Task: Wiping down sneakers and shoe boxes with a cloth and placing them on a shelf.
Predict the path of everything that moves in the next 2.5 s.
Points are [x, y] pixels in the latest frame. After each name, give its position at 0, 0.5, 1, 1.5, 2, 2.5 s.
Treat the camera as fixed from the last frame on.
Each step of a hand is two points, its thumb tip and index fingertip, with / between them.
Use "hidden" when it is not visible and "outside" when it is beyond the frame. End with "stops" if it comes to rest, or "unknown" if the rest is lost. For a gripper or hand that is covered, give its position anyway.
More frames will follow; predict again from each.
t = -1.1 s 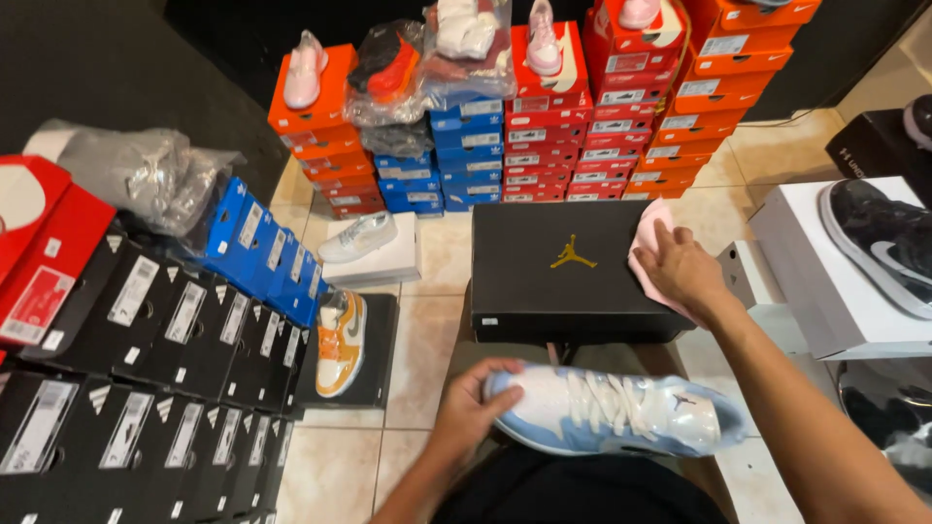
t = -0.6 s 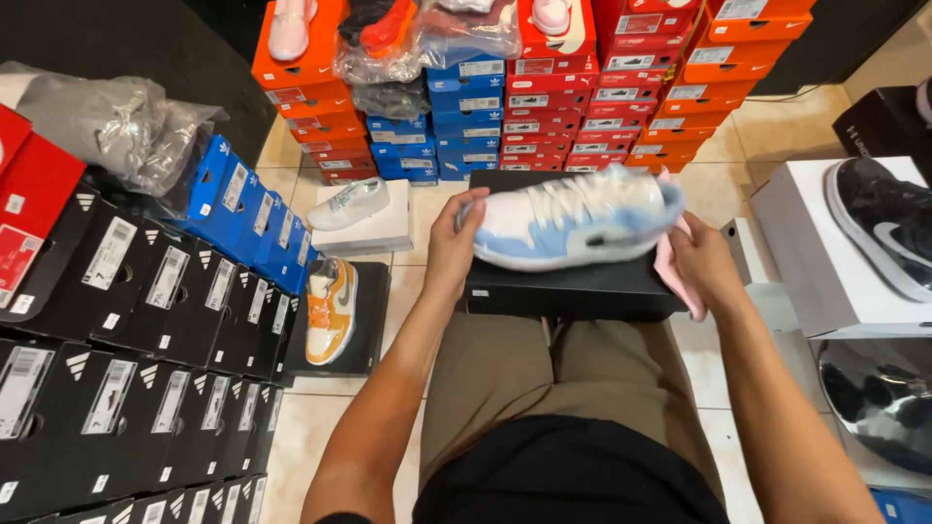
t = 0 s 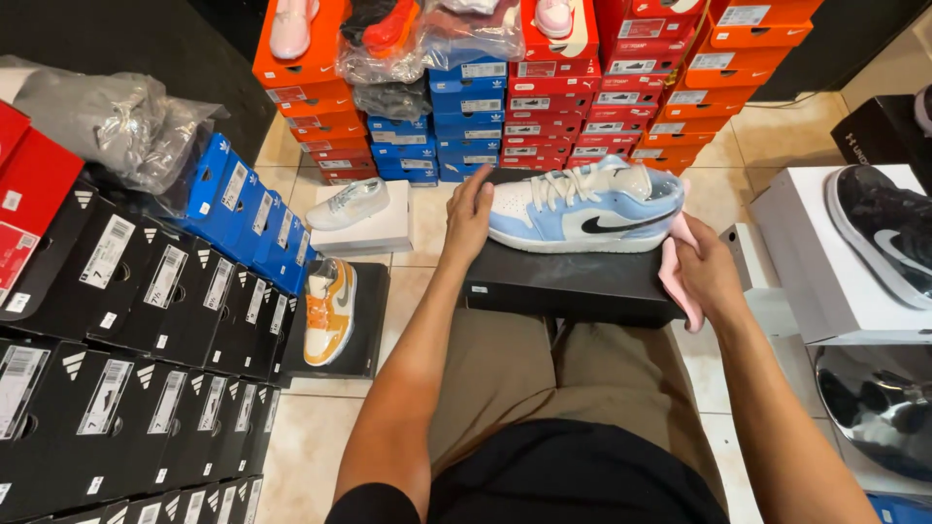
light blue and white sneaker: [582, 210] [579, 215] [615, 155] [655, 40] outside outside
black Jordan shoe box: [574, 259] [573, 263] [610, 211] [645, 102] outside outside
pink cloth: [679, 274] [690, 288] [754, 242] [843, 33] outside outside
left hand: [489, 185]/[493, 170] [477, 210]/[475, 228] [497, 178]/[495, 173] [512, 87]/[502, 60] [513, 34]/[505, 20] outside
right hand: [673, 241]/[671, 212] [687, 260]/[680, 262] [759, 212]/[726, 192] [858, 11]/outside outside outside

